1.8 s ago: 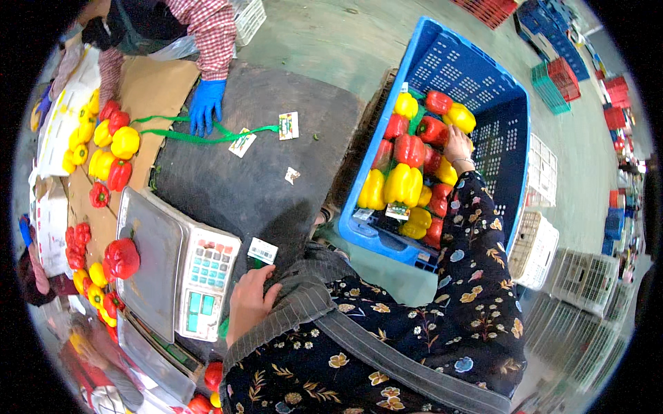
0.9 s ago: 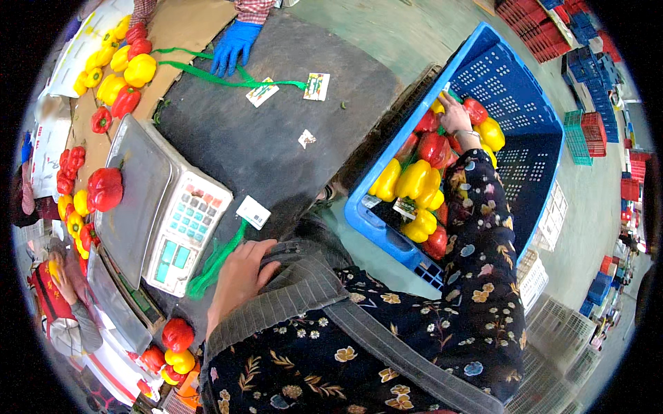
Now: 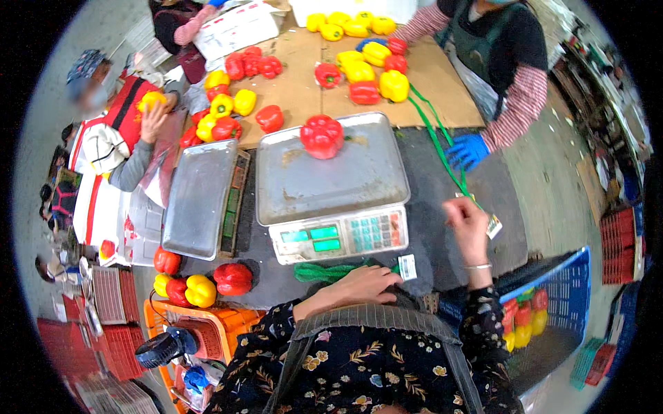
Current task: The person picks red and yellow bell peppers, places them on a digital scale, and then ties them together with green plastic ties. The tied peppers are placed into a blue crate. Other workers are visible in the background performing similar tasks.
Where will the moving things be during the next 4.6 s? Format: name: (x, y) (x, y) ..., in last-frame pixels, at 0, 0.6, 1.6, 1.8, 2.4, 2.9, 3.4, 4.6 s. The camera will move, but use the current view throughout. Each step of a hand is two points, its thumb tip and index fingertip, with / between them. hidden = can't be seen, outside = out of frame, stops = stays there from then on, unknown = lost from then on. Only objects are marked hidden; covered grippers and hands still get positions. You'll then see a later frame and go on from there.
yellow bell pepper: (394, 86) (394, 86) (442, 174) (406, 220) (368, 244) (375, 230) (372, 229) (390, 250)
left hand: (393, 297)/(398, 282) (360, 87)/(357, 77) (438, 161)/(438, 148) (377, 198)/(403, 205) (380, 254)/(356, 214) (358, 230)/(357, 209) (361, 230)/(352, 207) (363, 236)/(377, 230)
right hand: (446, 207)/(449, 207) (430, 197)/(431, 196) (445, 221)/(482, 156) (408, 242)/(424, 175) (364, 265)/(379, 213) (372, 267)/(389, 194) (370, 264)/(385, 199) (421, 217)/(382, 213)

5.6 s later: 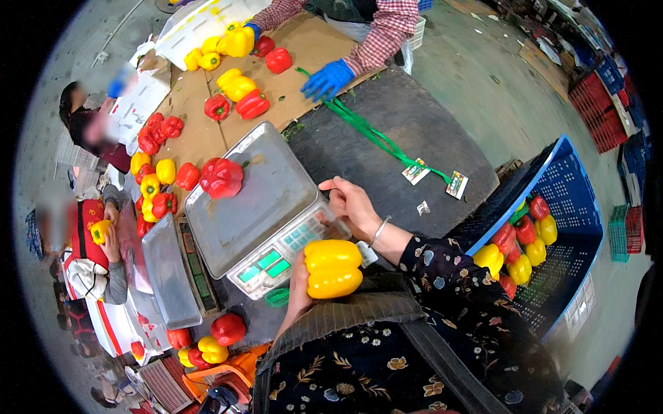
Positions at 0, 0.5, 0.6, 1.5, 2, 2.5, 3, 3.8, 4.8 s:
yellow bell pepper: (333, 269) (336, 263) (336, 264) (324, 267) (328, 270) (319, 264) (331, 262) (343, 256) (340, 258)
left hand: (304, 254)/(319, 246) (308, 256)/(320, 241) (307, 259)/(319, 242) (293, 247)/(319, 240) (300, 258)/(316, 248) (284, 262)/(301, 247) (302, 257)/(314, 243) (319, 255)/(326, 241) (320, 255)/(324, 240)
right hand: (336, 179)/(321, 188) (335, 181)/(324, 182) (334, 182)/(323, 182) (318, 166)/(310, 167) (348, 165)/(342, 159) (368, 173)/(375, 151) (364, 201)/(369, 202) (355, 199)/(357, 195) (352, 204)/(354, 197)

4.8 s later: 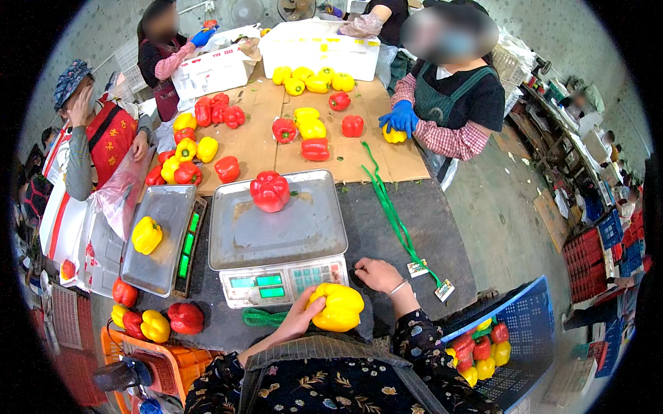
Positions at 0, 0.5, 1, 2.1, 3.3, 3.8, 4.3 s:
yellow bell pepper: (336, 307) (336, 307) (336, 308) (318, 280) (312, 276) (304, 286) (313, 288)
left hand: (322, 297)/(327, 288) (322, 298)/(327, 287) (322, 299)/(326, 289) (295, 277)/(325, 278) (313, 285)/(296, 250) (302, 279)/(295, 255) (318, 296)/(305, 258)

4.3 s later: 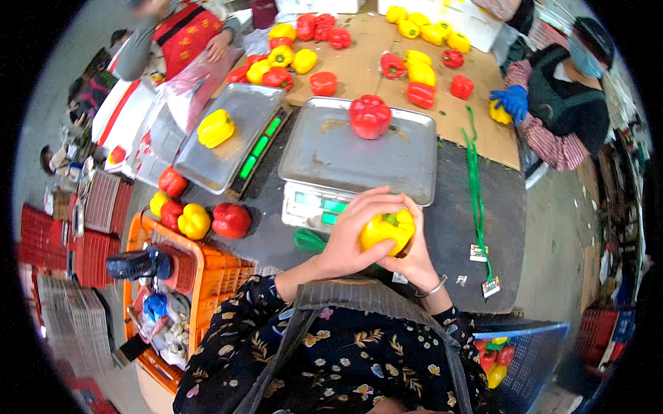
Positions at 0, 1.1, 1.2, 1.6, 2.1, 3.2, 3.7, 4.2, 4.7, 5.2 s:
yellow bell pepper: (387, 232) (406, 196) (405, 169) (391, 150) stops
green mesh bag with tag: (311, 242) (311, 242) (311, 242) (311, 242) (311, 242) (362, 280) stops
left hand: (391, 241)/(393, 197) (349, 219)/(355, 206) (351, 229)/(356, 216) (361, 242)/(367, 230) (289, 243)/(296, 241) (319, 252)/(315, 253) (318, 251)/(314, 250) stops
right hand: (378, 255)/(402, 195) (398, 221)/(431, 173) (407, 187)/(425, 138) (392, 164)/(400, 121) (455, 211)/(461, 192) (331, 307)/(334, 302) (452, 388)/(454, 385) (424, 379)/(427, 375) (456, 372)/(469, 367) (464, 372)/(476, 377)

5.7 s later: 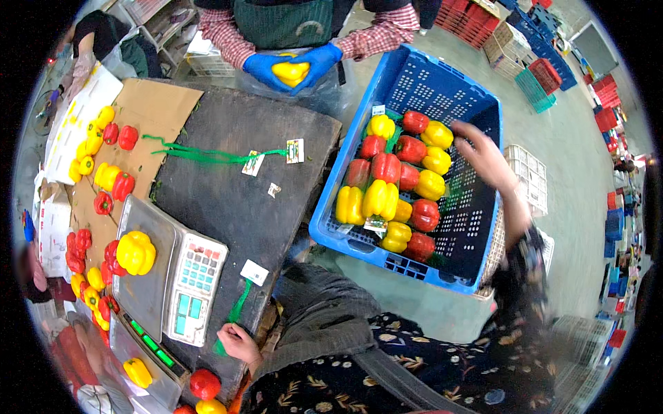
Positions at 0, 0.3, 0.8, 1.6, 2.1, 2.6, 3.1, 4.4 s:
green mesh bag with tag: (237, 308) (233, 315) (236, 314) (237, 308) (235, 316) (231, 314) (234, 316) (409, 335)
left hand: (231, 324)/(231, 327) (227, 329)/(228, 331) (233, 326)/(233, 330) (235, 321)/(235, 325) (234, 323)/(235, 327) (232, 321)/(232, 323) (239, 320)/(237, 322) (415, 345)/(415, 347)
right hand: (455, 153)/(451, 135) (416, 132)/(413, 116) (374, 189)/(371, 175) (303, 282)/(308, 291) (257, 199)/(255, 189) (217, 249)/(207, 239) (238, 197)/(234, 194) (336, 288)/(335, 291)

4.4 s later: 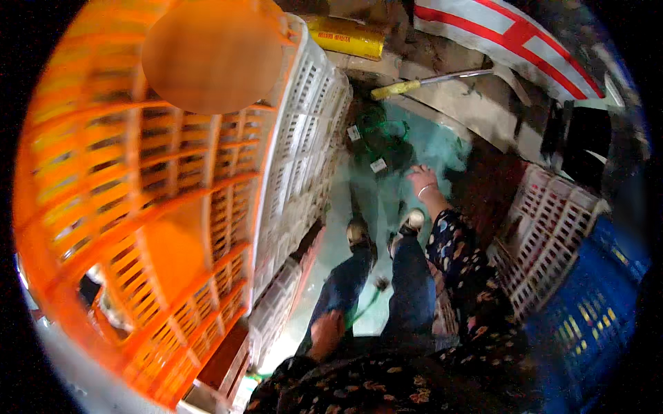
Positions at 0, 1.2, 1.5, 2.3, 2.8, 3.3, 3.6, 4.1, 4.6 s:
green mesh bag with tag: (357, 310) (375, 298) (543, 202) hidden hidden hidden hidden hidden hidden
left hand: (338, 320)/(335, 318) (361, 291)/(359, 286) (505, 182)/(491, 176) unknown

